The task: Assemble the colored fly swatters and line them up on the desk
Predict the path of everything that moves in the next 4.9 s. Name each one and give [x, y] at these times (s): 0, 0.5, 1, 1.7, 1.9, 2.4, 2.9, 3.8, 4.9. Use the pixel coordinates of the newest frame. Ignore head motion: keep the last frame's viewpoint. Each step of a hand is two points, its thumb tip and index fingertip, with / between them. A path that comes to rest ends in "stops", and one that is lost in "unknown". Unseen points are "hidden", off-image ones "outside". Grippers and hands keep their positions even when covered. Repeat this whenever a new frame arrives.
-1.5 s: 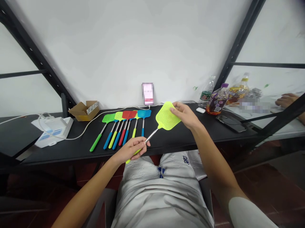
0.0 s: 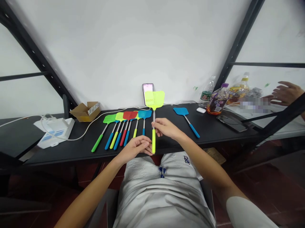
yellow fly swatter: [154, 117] [179, 115] [176, 118] [178, 117] [178, 114] stops
blue swatter head: [145, 114] [145, 114] [145, 114] [145, 114] [145, 114] [146, 117] [156, 119] [171, 106] [160, 128]
metal swatter handle with blue grip: [144, 129] [144, 129] [144, 129] [144, 129] [144, 129] [145, 134] [148, 140] [151, 141] [136, 149]
left hand: [150, 143]/[151, 143] [150, 143]/[151, 145] [150, 143]/[151, 145] [150, 145]/[151, 139] [152, 147]/[151, 141] [152, 148]/[150, 149] [146, 148]/[147, 144] [149, 149]/[151, 138] [147, 143]/[141, 151]
right hand: [149, 126]/[152, 130] [178, 117]/[180, 120] [178, 122]/[180, 120] [178, 119]/[184, 118] [176, 116]/[182, 117] [173, 118]/[179, 119] [169, 121]/[176, 124] [165, 112]/[165, 117] [166, 119]/[166, 125]

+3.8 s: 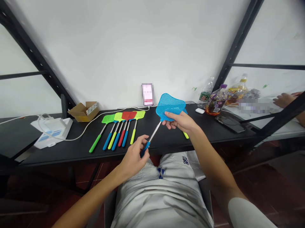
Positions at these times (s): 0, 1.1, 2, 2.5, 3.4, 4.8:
blue swatter head: [170, 106] [158, 129] [160, 126] [167, 124] stops
metal swatter handle with blue grip: [149, 141] [134, 149] [131, 161] [133, 162] [134, 163] [161, 125]
left hand: [148, 150]/[149, 138] [146, 143]/[139, 151] [147, 141]/[140, 154] [150, 143]/[143, 156] [151, 148]/[145, 153] [156, 136]/[154, 140]
right hand: [163, 113]/[163, 118] [164, 119]/[165, 126] [166, 121]/[166, 117] [172, 122]/[170, 118] [148, 142]/[154, 147] [175, 106]/[182, 116]

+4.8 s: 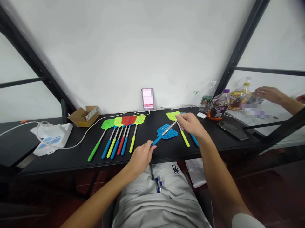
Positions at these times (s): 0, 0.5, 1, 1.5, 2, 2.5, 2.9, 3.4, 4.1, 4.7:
blue swatter head: [167, 132] [167, 132] [167, 132] [167, 132] [167, 132] [167, 132] [167, 132] [165, 132] [172, 117] [172, 121]
metal swatter handle with blue grip: [161, 136] [160, 134] [162, 135] [172, 129] [165, 136] [156, 140] [147, 148] [144, 148] [145, 149] [145, 151]
left hand: [155, 147]/[153, 151] [151, 143]/[151, 151] [154, 147]/[151, 155] [153, 148]/[151, 153] [152, 148]/[151, 154] [153, 149]/[152, 153] [151, 147]/[151, 149] [149, 145]/[147, 149] [150, 145]/[151, 150] [151, 147]/[152, 152]
right hand: [176, 116]/[183, 126] [173, 115]/[180, 124] [161, 126]/[171, 136] [184, 112]/[192, 124] [171, 127]/[178, 135] [156, 135]/[161, 140] [148, 145]/[152, 149] [160, 136]/[170, 128] [176, 113]/[175, 113] [174, 117]/[175, 117]

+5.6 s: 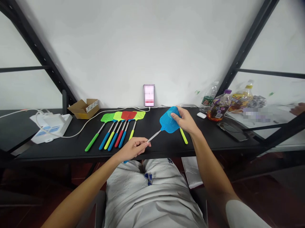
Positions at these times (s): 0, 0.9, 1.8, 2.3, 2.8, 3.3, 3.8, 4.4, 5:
blue swatter head: [171, 120] [157, 109] [179, 100] [168, 109] [167, 113] [169, 114] stops
metal swatter handle with blue grip: [143, 146] [139, 143] [173, 128] [172, 129] [173, 131] stops
yellow swatter head: [140, 115] [140, 115] [140, 115] [140, 115] [140, 115] [140, 115] [140, 115] [139, 115] [149, 121]
metal swatter rod: [134, 125] [134, 125] [134, 125] [134, 125] [134, 125] [134, 125] [134, 125] [136, 127] [142, 134]
yellow handle grip: [132, 134] [132, 134] [132, 134] [132, 134] [132, 134] [132, 134] [132, 134] [135, 135] [138, 144]
left hand: [150, 143]/[150, 148] [145, 135]/[147, 141] [150, 143]/[149, 149] [150, 143]/[149, 149] [151, 143]/[150, 149] [150, 143]/[150, 149] [141, 140]/[138, 139] [142, 144]/[138, 146] [126, 159]/[141, 148]
right hand: [171, 114]/[172, 114] [158, 119]/[159, 125] [173, 111]/[174, 119] [168, 118]/[170, 121] [168, 121]/[169, 122] [169, 120]/[171, 121] [168, 121]/[171, 121] [171, 117]/[174, 117] [169, 118]/[173, 124]

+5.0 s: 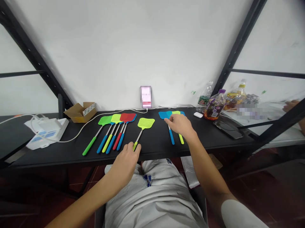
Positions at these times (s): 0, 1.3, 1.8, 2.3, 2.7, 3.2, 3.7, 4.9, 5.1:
yellow swatter head: [146, 123] [153, 128] [150, 128] [164, 138] [158, 133] [156, 122] [155, 133] [158, 131] [158, 131]
metal swatter rod: [140, 136] [134, 163] [127, 161] [133, 168] [132, 166] [130, 156] [130, 153] [134, 125] [138, 125]
yellow handle grip: [135, 146] [112, 199] [106, 195] [103, 200] [107, 193] [97, 181] [119, 188] [162, 125] [171, 116]
left hand: [124, 162]/[138, 150] [145, 150]/[145, 155] [141, 146]/[137, 156] [147, 156]/[140, 166] [148, 152]/[142, 162] [141, 145]/[141, 156] [137, 139]/[137, 146] [116, 122]/[121, 124] [121, 121]/[126, 123]
right hand: [166, 119]/[170, 125] [156, 115]/[152, 126] [159, 122]/[158, 120] [162, 122]/[164, 129] [162, 128]/[159, 126] [161, 118]/[160, 119] [161, 128]/[162, 124] [163, 128]/[165, 131] [172, 119]/[172, 122]

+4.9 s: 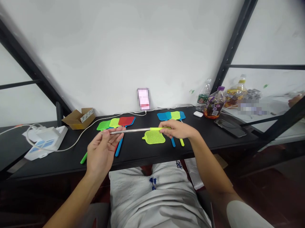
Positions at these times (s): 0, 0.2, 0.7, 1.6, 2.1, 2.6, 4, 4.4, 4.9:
yellow swatter head: [154, 137] [154, 137] [154, 137] [154, 137] [154, 137] [154, 137] [162, 127] [161, 130] [161, 130]
metal swatter rod: [130, 130] [135, 130] [139, 137] [140, 133] [136, 139] [117, 144] [139, 144] stops
yellow handle grip: [159, 129] [169, 118] [164, 124] [161, 126] [157, 132] [142, 146] [121, 170] stops
left hand: [109, 129]/[116, 130] [116, 127]/[122, 129] [133, 138]/[138, 135] [124, 140]/[131, 138] [131, 141]/[137, 138] [133, 146]/[140, 142] [141, 147]/[143, 149] stops
right hand: [161, 131]/[163, 134] [170, 121]/[171, 124] [169, 125]/[165, 126] [162, 127]/[160, 131] [159, 134]/[155, 137] [146, 147]/[145, 153] [163, 121]/[160, 120] [161, 123]/[158, 124] [162, 123]/[159, 124]

